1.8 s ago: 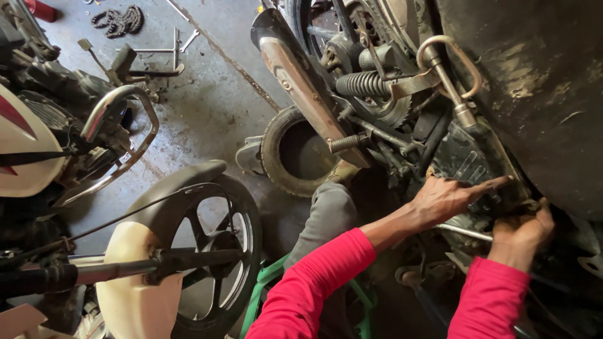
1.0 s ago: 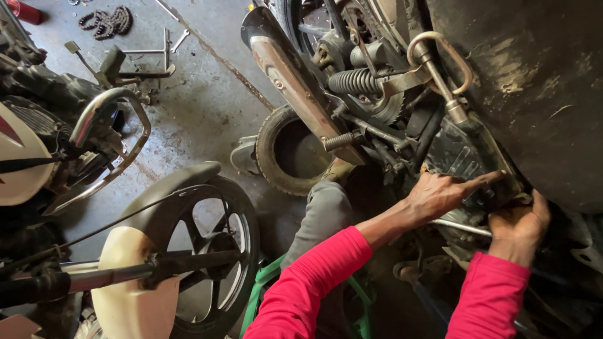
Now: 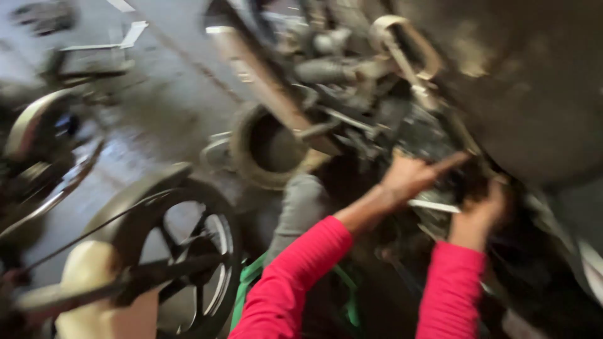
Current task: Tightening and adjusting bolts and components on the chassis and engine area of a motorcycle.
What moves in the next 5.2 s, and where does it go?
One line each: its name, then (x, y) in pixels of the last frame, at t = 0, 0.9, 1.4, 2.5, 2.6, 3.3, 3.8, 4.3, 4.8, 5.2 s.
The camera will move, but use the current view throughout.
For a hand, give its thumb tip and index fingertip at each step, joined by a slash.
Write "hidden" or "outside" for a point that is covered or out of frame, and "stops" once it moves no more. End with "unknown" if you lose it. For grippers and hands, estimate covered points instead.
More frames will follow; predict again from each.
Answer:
left hand: (435, 165)/(466, 152) (435, 170)/(466, 141) (426, 170)/(460, 143) (409, 137)/(395, 110) (409, 137)/(395, 109) (422, 136)/(387, 106) (420, 135)/(388, 104) (435, 165)/(457, 145) (429, 161)/(458, 139) (432, 160)/(459, 139)
right hand: (499, 177)/(493, 166) (480, 175)/(486, 173) (480, 167)/(488, 167) (496, 164)/(503, 165) (496, 163)/(500, 164) (496, 157)/(499, 160) (496, 155)/(502, 158) (482, 158)/(490, 158) (481, 149)/(484, 149) (484, 149)/(484, 146)

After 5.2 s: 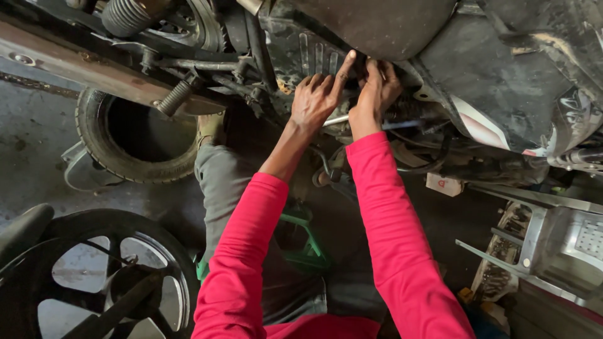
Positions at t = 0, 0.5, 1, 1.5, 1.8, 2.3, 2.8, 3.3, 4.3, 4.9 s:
left hand: (333, 85)/(349, 54) (331, 85)/(349, 53) (330, 87)/(347, 49) (330, 85)/(348, 50) (331, 90)/(345, 54) (331, 94)/(340, 61) (330, 91)/(338, 61) (329, 91)/(337, 64) (328, 89)/(338, 52) (326, 89)/(339, 49)

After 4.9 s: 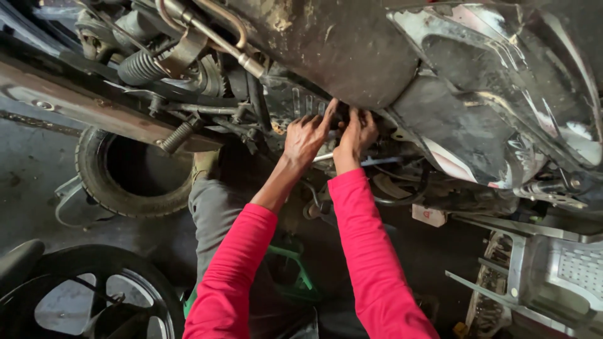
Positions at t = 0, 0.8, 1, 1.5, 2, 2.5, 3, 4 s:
T-handle socket wrench with blue grip: (379, 161) (379, 161) (379, 161) (378, 157) (370, 158) (371, 158) (370, 173) (371, 197)
right hand: (355, 106)/(355, 102) (350, 104)/(351, 105) (357, 108)/(357, 107) (351, 167)/(360, 157) (329, 160)/(336, 158) (363, 164)/(366, 148) (361, 187)/(363, 161) (376, 249)/(375, 246)

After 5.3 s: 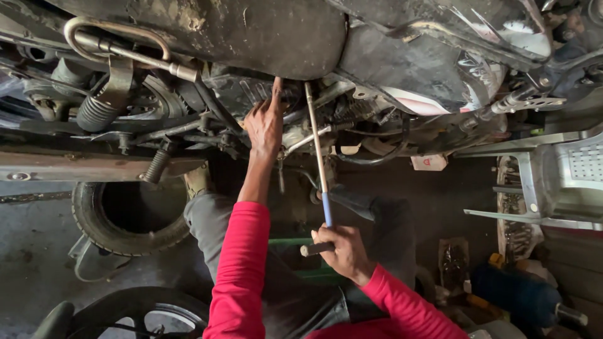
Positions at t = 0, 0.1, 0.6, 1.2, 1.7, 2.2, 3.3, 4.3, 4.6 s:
T-handle socket wrench with blue grip: (321, 174) (320, 173) (319, 170) (319, 166) (315, 166) (320, 179) (311, 175) (311, 175) (313, 165)
left hand: (282, 107)/(276, 74) (284, 107)/(276, 74) (284, 106)/(277, 73) (282, 105)/(275, 72) (305, 122)/(317, 135) (311, 114)/(319, 126) (309, 106)/(316, 119) (310, 107)/(320, 121) (279, 168)/(300, 174)
right hand: (312, 236)/(323, 242) (311, 234)/(322, 240) (310, 230)/(323, 237) (310, 224)/(327, 238) (302, 219)/(319, 234) (336, 245)/(349, 229) (326, 241)/(324, 243) (298, 236)/(304, 234) (331, 210)/(328, 216)

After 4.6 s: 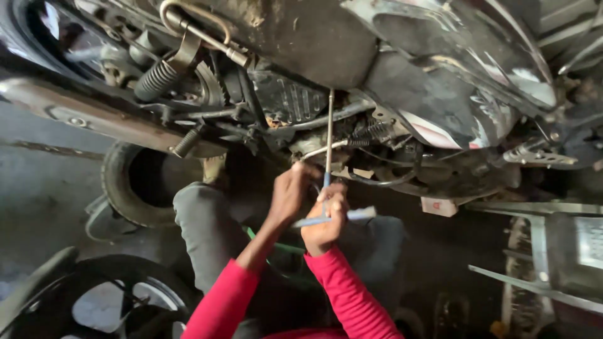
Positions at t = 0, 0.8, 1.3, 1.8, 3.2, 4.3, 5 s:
T-handle socket wrench with blue grip: (328, 165) (328, 184) (327, 171) (323, 162) (309, 163) (301, 163) (304, 164)
left hand: (298, 162)/(315, 172) (258, 186)/(272, 209) (235, 204)/(265, 203) (283, 195)/(286, 211) (295, 219)/(278, 216) (284, 224)/(281, 217) (288, 237)/(299, 210)
right hand: (336, 206)/(332, 212) (358, 249)/(376, 225) (299, 208)/(295, 206) (322, 203)/(314, 202) (302, 184)/(295, 180) (298, 178)/(287, 169) (301, 166)/(289, 156)

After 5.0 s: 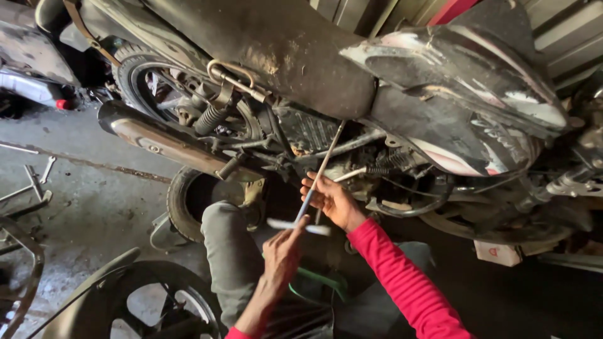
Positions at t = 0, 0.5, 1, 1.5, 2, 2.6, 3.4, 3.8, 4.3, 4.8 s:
left hand: (296, 243)/(305, 217) (302, 225)/(299, 212) (287, 238)/(296, 239) (283, 236)/(263, 220) (282, 242)/(295, 217) (295, 249)/(310, 229) (300, 243)/(317, 223) (315, 220)/(315, 225) (287, 216)/(289, 204) (301, 219)/(305, 226)
right hand: (319, 181)/(309, 173) (319, 181)/(314, 173) (319, 174)/(316, 161) (319, 168)/(311, 159) (324, 163)/(317, 157) (329, 160)/(319, 157) (329, 151)/(326, 149) (330, 147)/(330, 154) (327, 139)/(329, 150) (335, 141)/(328, 141)

